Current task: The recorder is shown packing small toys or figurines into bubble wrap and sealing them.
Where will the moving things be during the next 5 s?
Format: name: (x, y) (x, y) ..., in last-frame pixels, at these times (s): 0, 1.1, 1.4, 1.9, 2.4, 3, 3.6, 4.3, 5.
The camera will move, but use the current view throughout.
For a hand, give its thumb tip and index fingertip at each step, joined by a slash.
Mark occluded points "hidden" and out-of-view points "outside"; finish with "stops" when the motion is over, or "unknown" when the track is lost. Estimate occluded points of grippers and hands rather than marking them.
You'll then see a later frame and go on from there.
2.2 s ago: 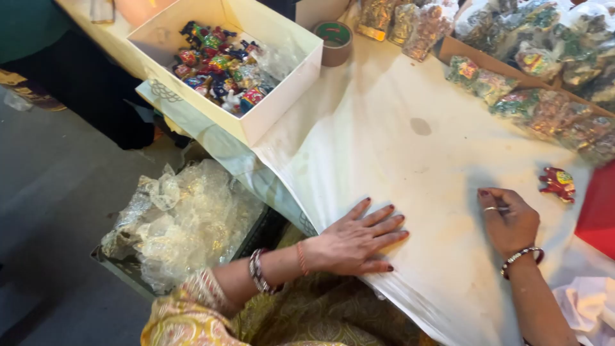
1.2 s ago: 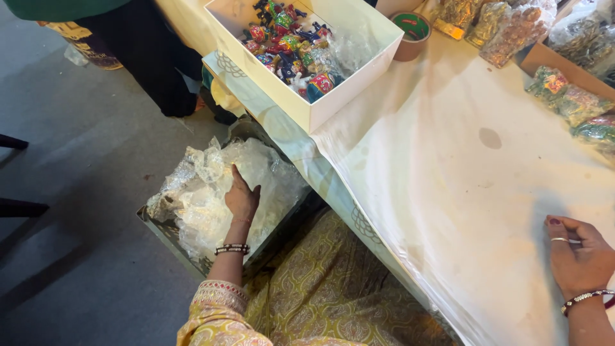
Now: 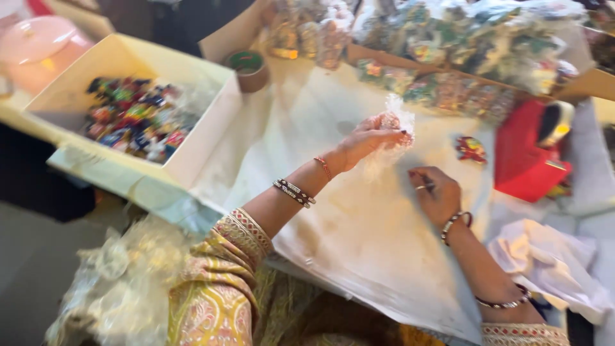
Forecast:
clear bubble wrap sheet: (393, 130) (409, 171) (413, 159) (422, 157) (421, 164) (419, 157) stops
left hand: (401, 137)/(400, 135) (406, 149)/(418, 150) (397, 137)/(397, 140) (385, 138)/(385, 121) (404, 167)/(410, 159) (411, 162)/(406, 160) (410, 152)/(404, 154) stops
right hand: (416, 177)/(413, 174) (423, 175)/(418, 166) (451, 161)/(445, 164) (471, 155)/(461, 158) (439, 165)/(453, 151) (430, 170)/(437, 163) (422, 175)/(424, 171) (433, 167)/(442, 152) (418, 177)/(425, 173)

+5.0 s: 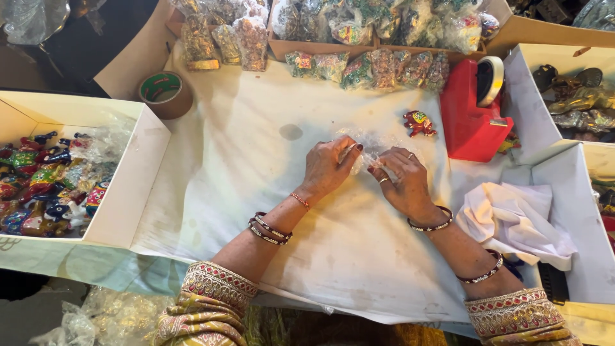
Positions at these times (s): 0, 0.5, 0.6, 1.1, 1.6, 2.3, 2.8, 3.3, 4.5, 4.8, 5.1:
clear bubble wrap sheet: (367, 150) (361, 150) (355, 147) (369, 150) (368, 140) (354, 158) (362, 146) (358, 145) (356, 148) stops
left hand: (360, 148)/(355, 150) (344, 135)/(339, 139) (331, 125)/(328, 133) (355, 146)/(353, 141) (336, 129)/(336, 123) (380, 222)/(374, 203) (376, 180)/(373, 179) (373, 201)/(382, 170) (355, 169)/(350, 156) (359, 189)/(356, 181) (360, 208)/(365, 193)
right hand: (372, 168)/(378, 164) (373, 173)/(372, 168) (371, 175)/(372, 169) (396, 150)/(393, 146) (406, 143)/(408, 138) (386, 157)/(392, 141) (409, 148)/(416, 139) (352, 210)/(352, 172) (362, 184)/(375, 147) (378, 170)/(379, 146) (373, 172)/(383, 143)

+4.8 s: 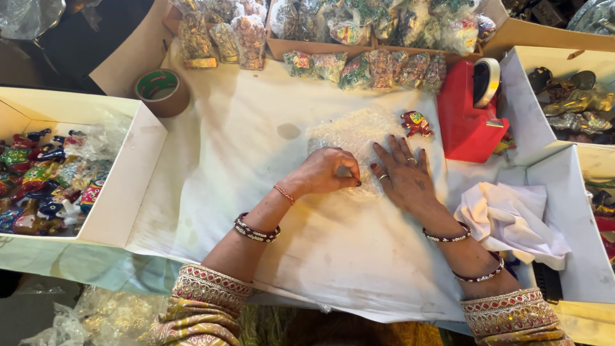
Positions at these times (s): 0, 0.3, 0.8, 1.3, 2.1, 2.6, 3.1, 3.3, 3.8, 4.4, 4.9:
clear bubble wrap sheet: (354, 147) (353, 149) (352, 156) (354, 158) (346, 147) (348, 151) (347, 153) (345, 150) (349, 163) (359, 143) (357, 150)
left hand: (356, 188)/(353, 180) (357, 207)/(363, 191) (352, 170)/(357, 158) (334, 147)/(327, 138) (360, 190)/(371, 168) (366, 192)/(364, 169) (350, 159)/(346, 132) (359, 181)/(363, 153) (360, 171)/(359, 167) (333, 129)/(356, 134) (304, 112)/(302, 101)
right hand: (375, 169)/(376, 145) (370, 171)/(380, 142) (368, 171)/(378, 142) (367, 173)/(377, 144) (378, 163)/(385, 142) (375, 168)/(374, 146) (355, 188)/(370, 147) (356, 189)/(371, 146) (399, 148)/(389, 136) (383, 162)/(380, 158) (395, 143)/(394, 143)

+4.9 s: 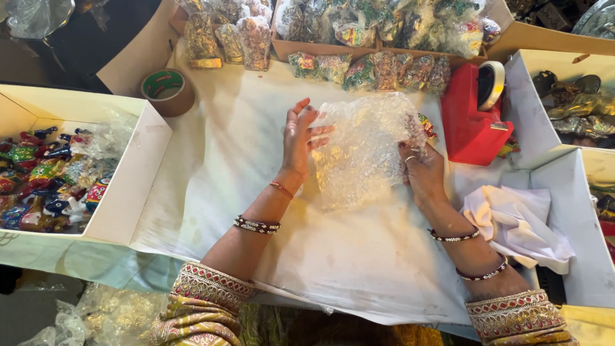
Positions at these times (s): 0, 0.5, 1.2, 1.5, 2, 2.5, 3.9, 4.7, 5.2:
clear bubble wrap sheet: (363, 151) (360, 165) (356, 165) (357, 162) (358, 159) (370, 159) stops
red painted elephant figurine: (423, 126) (423, 126) (423, 126) (423, 126) (423, 126) (421, 121) (404, 136) (366, 168) (366, 164)
left hand: (311, 111)/(310, 101) (358, 174)/(366, 159) (347, 155)/(339, 135) (362, 180)/(368, 155) (355, 159)/(349, 149) (365, 174)/(359, 139) (366, 186)/(365, 127) (357, 157)/(316, 111) (351, 150)/(359, 143)
right hand: (402, 145)/(401, 144) (397, 153)/(416, 129) (391, 157)/(394, 151) (403, 151)/(407, 138) (372, 177)/(371, 155) (404, 155)/(416, 125) (422, 139)/(432, 135) (387, 171)/(380, 157) (387, 168)/(380, 156)

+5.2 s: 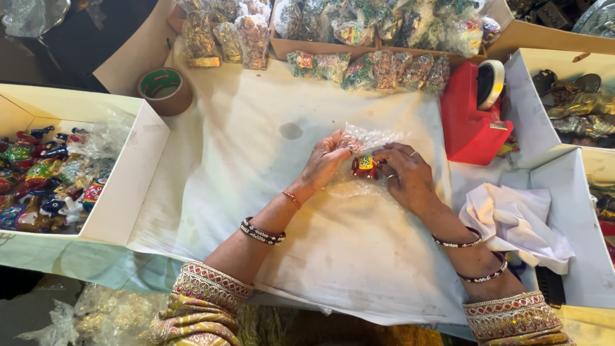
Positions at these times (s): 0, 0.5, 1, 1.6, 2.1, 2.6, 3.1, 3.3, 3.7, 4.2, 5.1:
clear bubble wrap sheet: (367, 160) (365, 165) (378, 168) (370, 178) (374, 179) (361, 188) (365, 185) (366, 185) (367, 185) (354, 184) (356, 186)
left hand: (350, 152)/(358, 145) (351, 143)/(360, 138) (356, 180)/(363, 179) (352, 184)/(353, 178) (355, 186)/(362, 181) (357, 182)/(357, 175) (359, 197)/(359, 195) (365, 181)/(363, 177) (360, 193)/(362, 184) (338, 189)/(339, 166) (360, 172)/(358, 155)
right hand: (386, 170)/(378, 157) (380, 169)/(375, 156) (406, 149)/(408, 134) (390, 170)/(384, 157) (401, 152)/(398, 144) (368, 185)/(369, 154) (374, 174)/(369, 153) (377, 171)/(371, 154) (373, 176)/(370, 158) (371, 180)/(368, 156) (368, 182)/(369, 155)

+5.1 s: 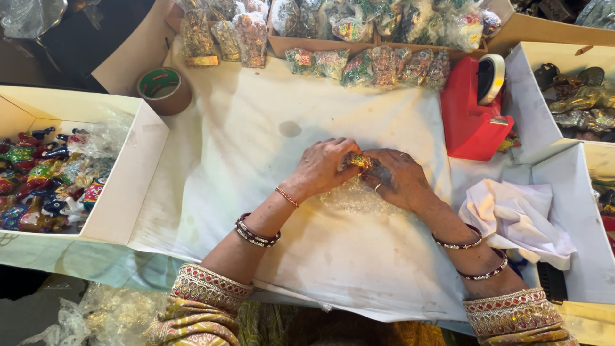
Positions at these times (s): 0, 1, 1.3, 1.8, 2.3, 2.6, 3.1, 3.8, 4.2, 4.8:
clear bubble wrap sheet: (354, 185) (370, 177) (369, 175) (357, 173) (371, 171) (369, 168) (371, 168) (361, 168) (360, 171) (362, 172)
red painted elephant figurine: (359, 161) (360, 170) (360, 173) (355, 173) (359, 173) stops
left hand: (358, 170)/(355, 154) (361, 172)/(362, 162) (355, 159)/(353, 154) (354, 161)/(358, 146) (354, 161)/(358, 147) (355, 159)/(358, 145) (353, 159)/(358, 145) (334, 178)/(355, 150) (340, 183)/(346, 177) (348, 184)/(338, 178)
right hand: (366, 181)/(366, 153) (377, 174)/(368, 163) (377, 165)/(369, 154) (361, 179)/(360, 166) (398, 161)/(399, 156) (364, 184)/(376, 186) (394, 154)/(397, 145) (374, 176)/(365, 160) (376, 177)/(365, 162) (369, 177)/(365, 162)

